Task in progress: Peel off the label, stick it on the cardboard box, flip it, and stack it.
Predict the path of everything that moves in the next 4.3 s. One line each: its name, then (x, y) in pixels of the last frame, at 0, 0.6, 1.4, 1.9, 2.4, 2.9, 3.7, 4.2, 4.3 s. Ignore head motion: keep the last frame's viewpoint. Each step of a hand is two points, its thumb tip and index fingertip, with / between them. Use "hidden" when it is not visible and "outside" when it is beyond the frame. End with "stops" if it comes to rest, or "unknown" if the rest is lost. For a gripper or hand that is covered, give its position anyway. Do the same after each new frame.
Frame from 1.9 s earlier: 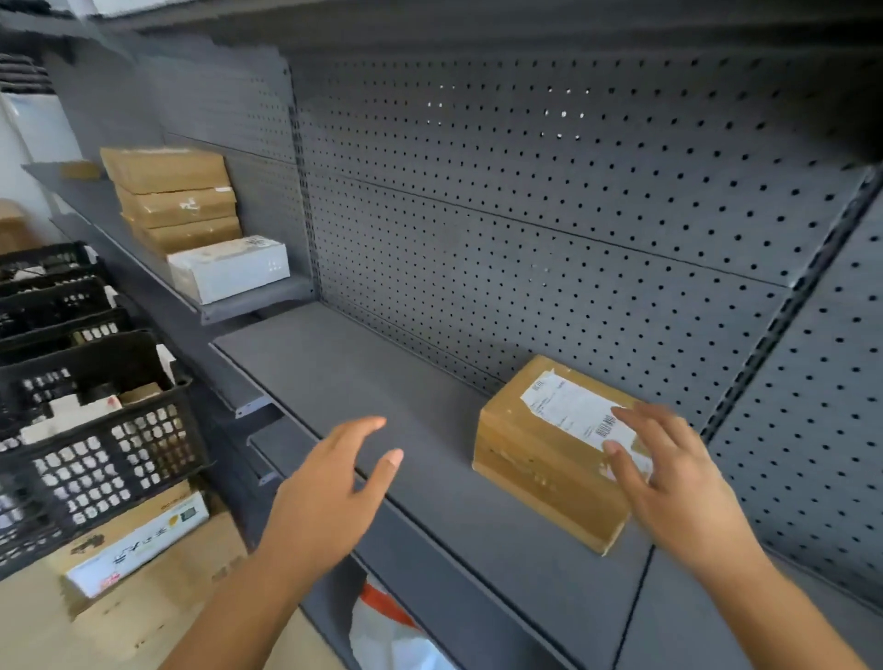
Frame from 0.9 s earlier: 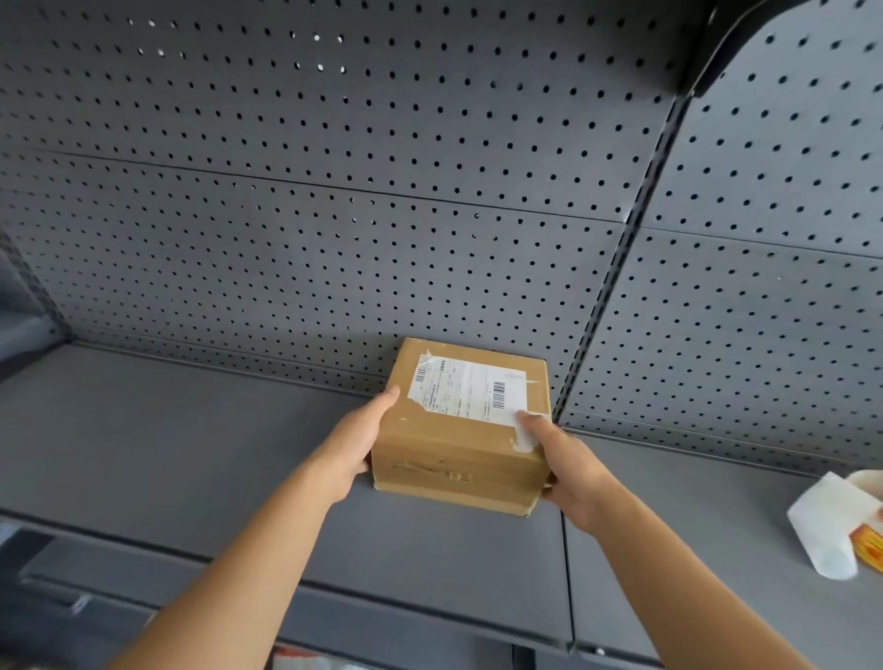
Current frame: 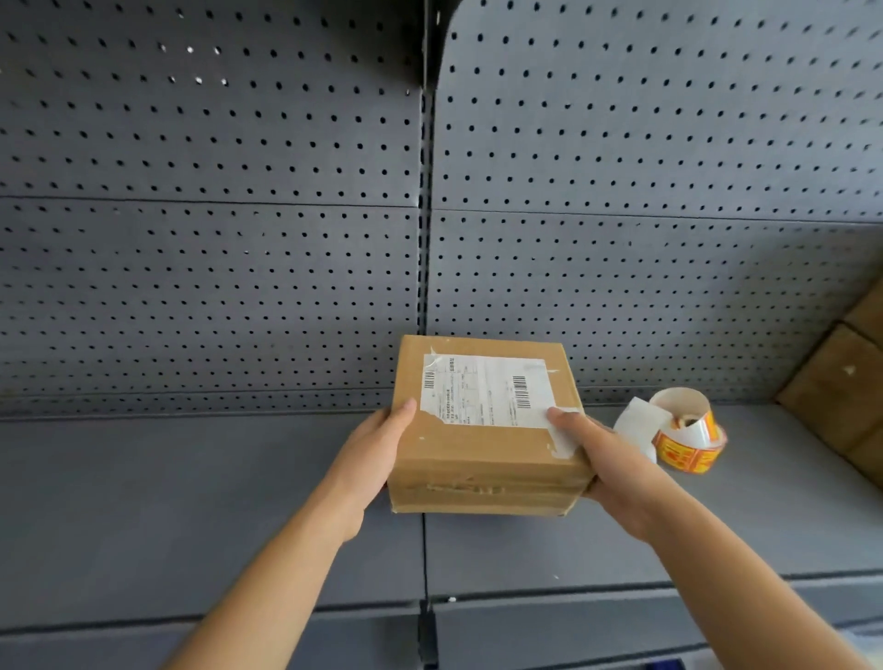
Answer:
brown cardboard MAKEUP box: (487, 426) (576, 453) (572, 445) stops
roll of orange fragile labels with white backing strip: (687, 435) (687, 435) (670, 445) (692, 444) (682, 456) (679, 459) (689, 437) stops
orange and yellow fragile sticker: hidden hidden hidden hidden hidden hidden (800, 364) (664, 401) (634, 400)
left hand: (413, 398)/(422, 405) (517, 432)/(518, 444) (681, 403)/(681, 390) (735, 409)/(714, 395) (715, 384)/(721, 394) (723, 394)/(727, 400) (733, 373)/(736, 388) (645, 391)/(656, 403) (613, 393)/(624, 403)
right hand: (551, 413)/(534, 418) (640, 430)/(621, 431) (705, 434)/(694, 407) (735, 396)/(742, 393) (737, 395)/(730, 390) (737, 402)/(733, 405) (835, 363)/(834, 364) (680, 431)/(665, 410) (669, 428)/(655, 394)

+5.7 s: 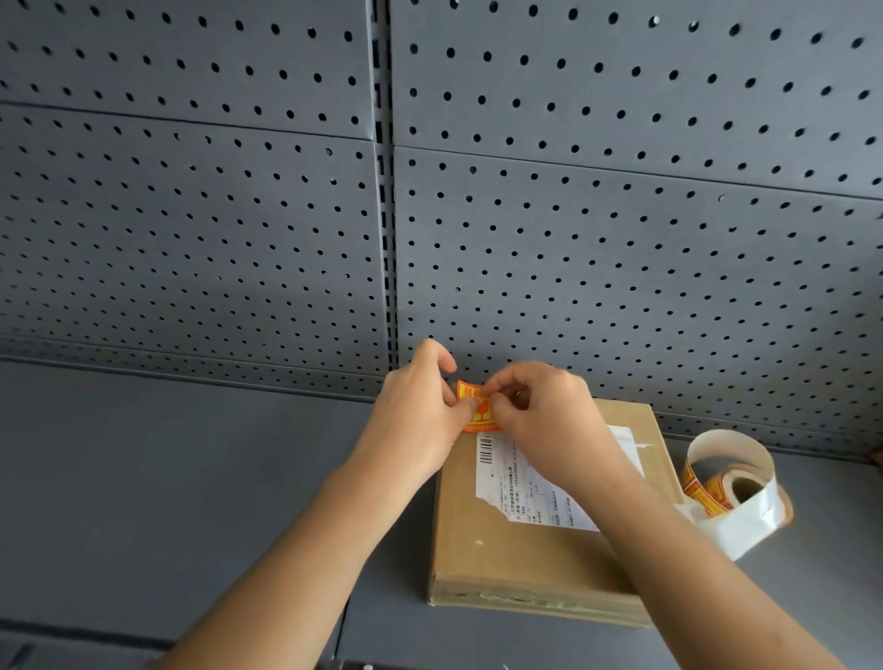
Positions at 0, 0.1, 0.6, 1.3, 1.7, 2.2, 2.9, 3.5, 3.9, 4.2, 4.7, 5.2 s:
brown cardboard MAKEUP box: (552, 508) (552, 508) (552, 508) (552, 508) (552, 508) (552, 508) (552, 508) (573, 471) (563, 477) (565, 479) (567, 478) (568, 517)
orange and yellow fragile sticker: (477, 407) (476, 409) (472, 408) (480, 411) (480, 411) (480, 412) (485, 415) (488, 414) (476, 504) (477, 509) (476, 500) hidden
left hand: (474, 397)/(455, 368) (478, 397)/(457, 368) (474, 396)/(452, 371) (457, 379)/(475, 395) (470, 390)/(483, 395) (460, 388)/(488, 394) (463, 459)/(474, 455) (479, 519)/(473, 431) (467, 557)/(452, 474) (455, 554)/(440, 483) (478, 627)/(471, 550) (456, 488)/(459, 434)
right hand: (500, 394)/(484, 394) (500, 395)/(484, 393) (498, 398)/(483, 397) (496, 383)/(504, 401) (487, 391)/(503, 399) (487, 392)/(500, 396) (654, 441)/(656, 410) (638, 524)/(662, 446) (613, 568)/(659, 504) (681, 577)/(672, 495) (704, 416)/(641, 409) (756, 591)/(679, 568)

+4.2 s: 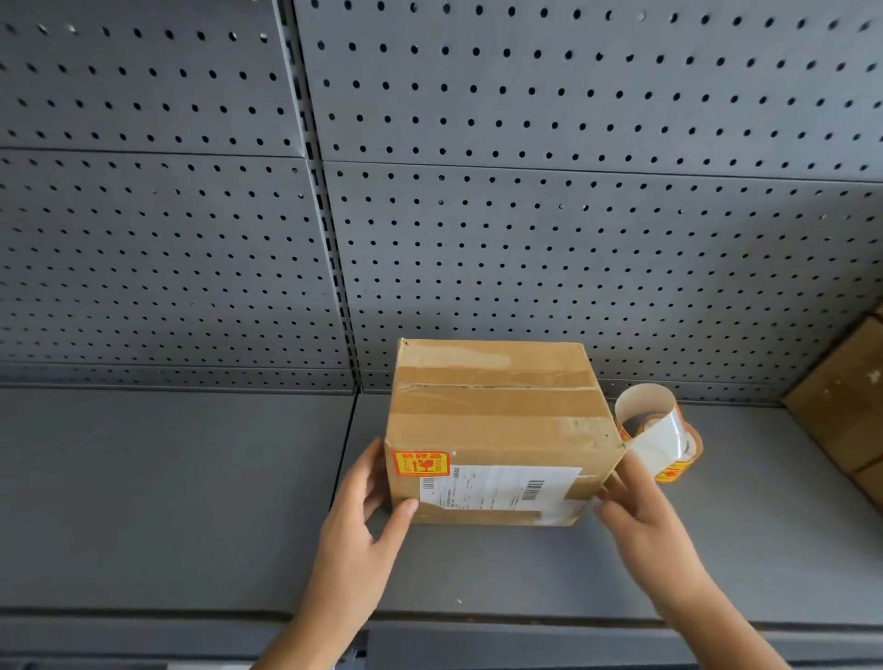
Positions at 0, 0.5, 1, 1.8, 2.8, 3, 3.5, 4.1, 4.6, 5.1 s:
brown cardboard MAKEUP box: (498, 432) (499, 430) (489, 453) (479, 450) (493, 445) (497, 443) (494, 444) (500, 459) (486, 477) (484, 469)
left hand: (407, 505)/(390, 445) (419, 550)/(407, 484) (395, 438)/(406, 404) (442, 599)/(368, 479) (390, 441)/(398, 407) (372, 418)/(434, 427) (361, 433)/(373, 398) (417, 457)/(415, 422) (427, 400)/(417, 454) (412, 400)/(376, 387)
right hand: (602, 505)/(586, 435) (604, 364)/(557, 366) (637, 491)/(583, 485) (585, 360)/(549, 353) (639, 438)/(590, 420) (644, 481)/(589, 449) (600, 495)/(616, 422) (579, 458)/(565, 426) (549, 410)/(546, 449) (684, 408)/(669, 412)

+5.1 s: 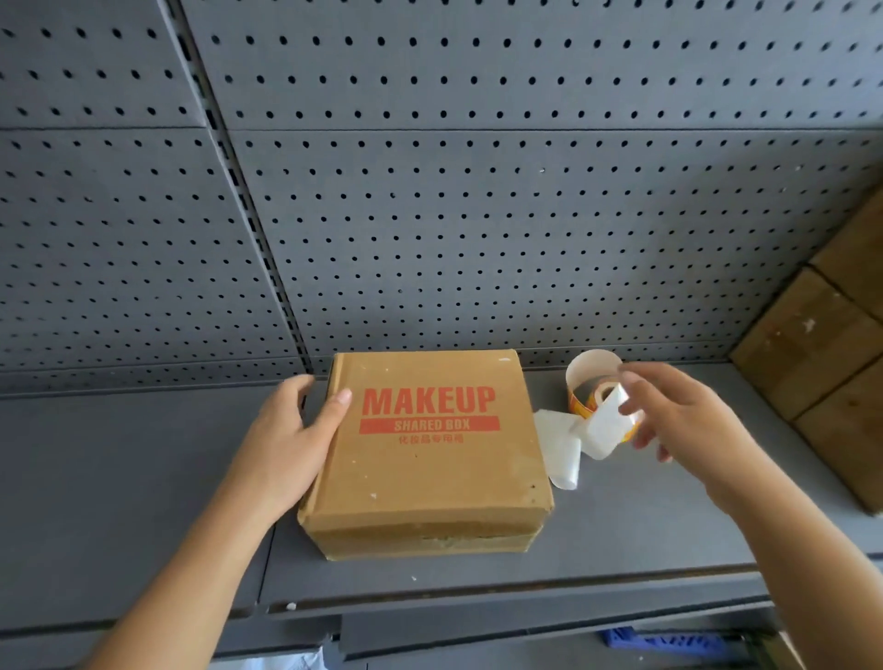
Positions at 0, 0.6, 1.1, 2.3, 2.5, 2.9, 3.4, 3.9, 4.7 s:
roll of orange fragile labels with white backing strip: (606, 405) (607, 400) (630, 412) (623, 407) (620, 408) (613, 411) stops
orange and yellow fragile sticker: hidden hidden hidden (696, 356) (740, 342) (717, 325) (505, 357) (382, 379) (356, 364)
left hand: (348, 382)/(316, 372) (577, 359)/(579, 354) (638, 363)/(630, 368) (627, 369)/(634, 367) (626, 369)/(634, 358) (652, 332)/(646, 351) (486, 352)/(509, 362) (374, 377)/(390, 376) (357, 362)/(340, 342)
right hand: (624, 369)/(612, 374) (622, 384)/(618, 369) (639, 374)/(632, 363) (721, 351)/(705, 361) (773, 334)/(751, 341) (755, 317)/(739, 327) (508, 393)/(500, 367) (415, 369)/(412, 352) (383, 352)/(368, 354)

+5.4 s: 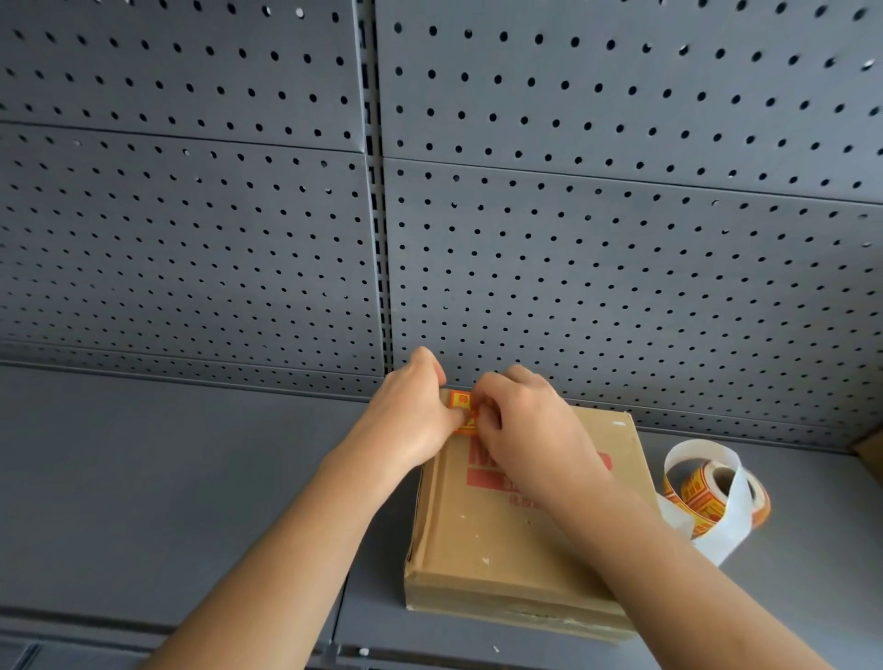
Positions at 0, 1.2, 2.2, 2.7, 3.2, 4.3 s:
brown cardboard MAKEUP box: (528, 515) (528, 515) (528, 515) (544, 508) (677, 488) hidden
orange and yellow fragile sticker: (464, 412) (474, 417) (475, 418) (480, 413) (607, 357) hidden
left hand: (469, 406)/(443, 380) (447, 389)/(454, 409) (445, 410)/(426, 402) (468, 505)/(466, 458) (561, 506)/(552, 395) outside
right hand: (486, 401)/(477, 400) (489, 396)/(503, 411) (632, 437)/(636, 399) (620, 536)/(624, 481) (794, 588)/(834, 476) unknown

